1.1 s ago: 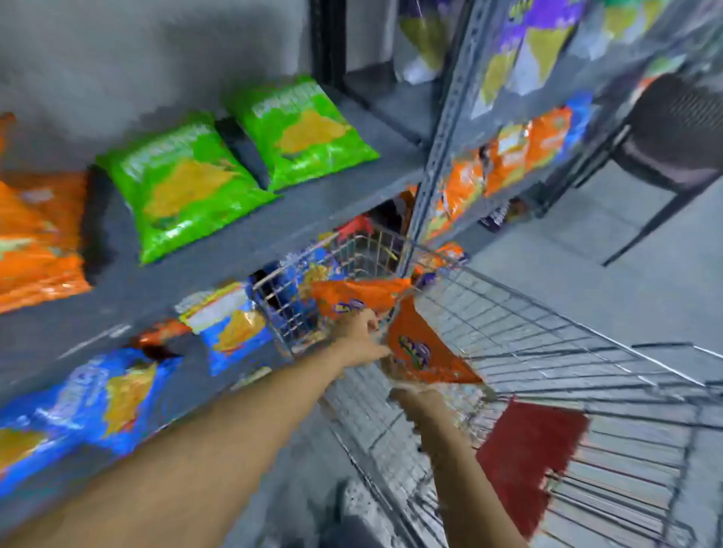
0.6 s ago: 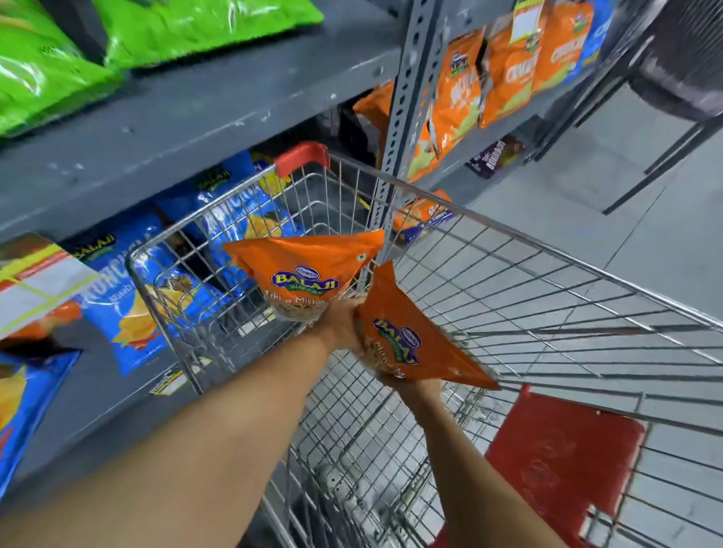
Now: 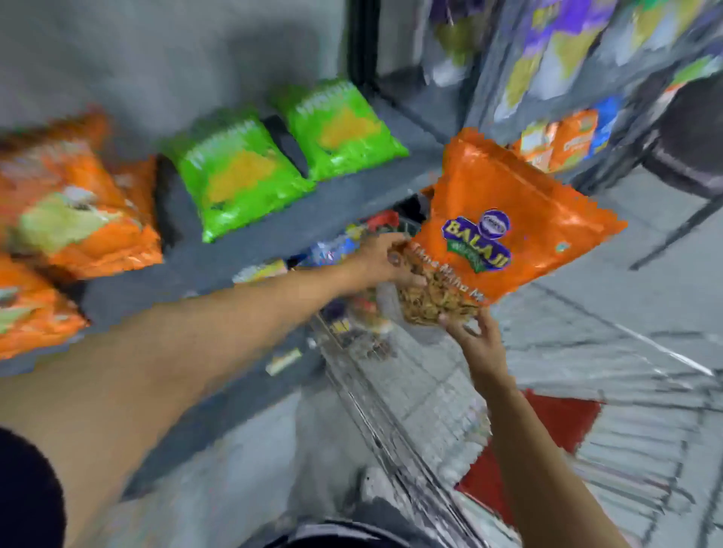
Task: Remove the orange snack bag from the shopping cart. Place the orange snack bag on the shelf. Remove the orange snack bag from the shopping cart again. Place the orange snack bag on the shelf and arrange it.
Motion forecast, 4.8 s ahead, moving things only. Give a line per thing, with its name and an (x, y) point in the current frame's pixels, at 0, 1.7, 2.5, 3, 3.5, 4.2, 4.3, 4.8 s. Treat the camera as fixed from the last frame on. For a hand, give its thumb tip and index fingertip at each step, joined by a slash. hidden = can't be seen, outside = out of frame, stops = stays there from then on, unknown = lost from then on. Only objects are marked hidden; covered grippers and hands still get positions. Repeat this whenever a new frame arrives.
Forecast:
orange Balaji Tikha Mitha Mix bag: (377, 295) (377, 295) (404, 248) (424, 211) outside hidden hidden hidden
left hand: (420, 285)/(413, 257) (310, 214)/(302, 221) unknown
right hand: (438, 320)/(450, 299) (381, 253)/(368, 270) unknown

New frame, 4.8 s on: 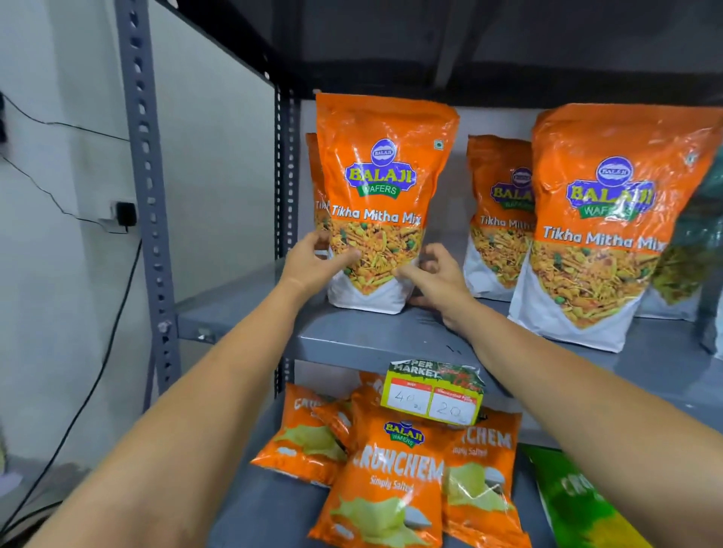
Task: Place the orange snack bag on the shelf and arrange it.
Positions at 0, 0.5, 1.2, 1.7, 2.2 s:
orange Balaji Tikha Mitha Mix bag: (604, 226) (604, 226) (606, 227) (546, 219) (552, 222)
orange Balaji Tikha Mitha Mix bag: (378, 203) (337, 197) stops
left hand: (357, 252)/(336, 241) (315, 241)/(301, 240) (582, 293)/(524, 257) (522, 292)/(490, 270) (521, 266)/(477, 206)
right hand: (394, 269)/(413, 263) (354, 266)/(371, 254) (640, 286)/(657, 292) (556, 290)/(567, 286) (577, 265)/(608, 242)

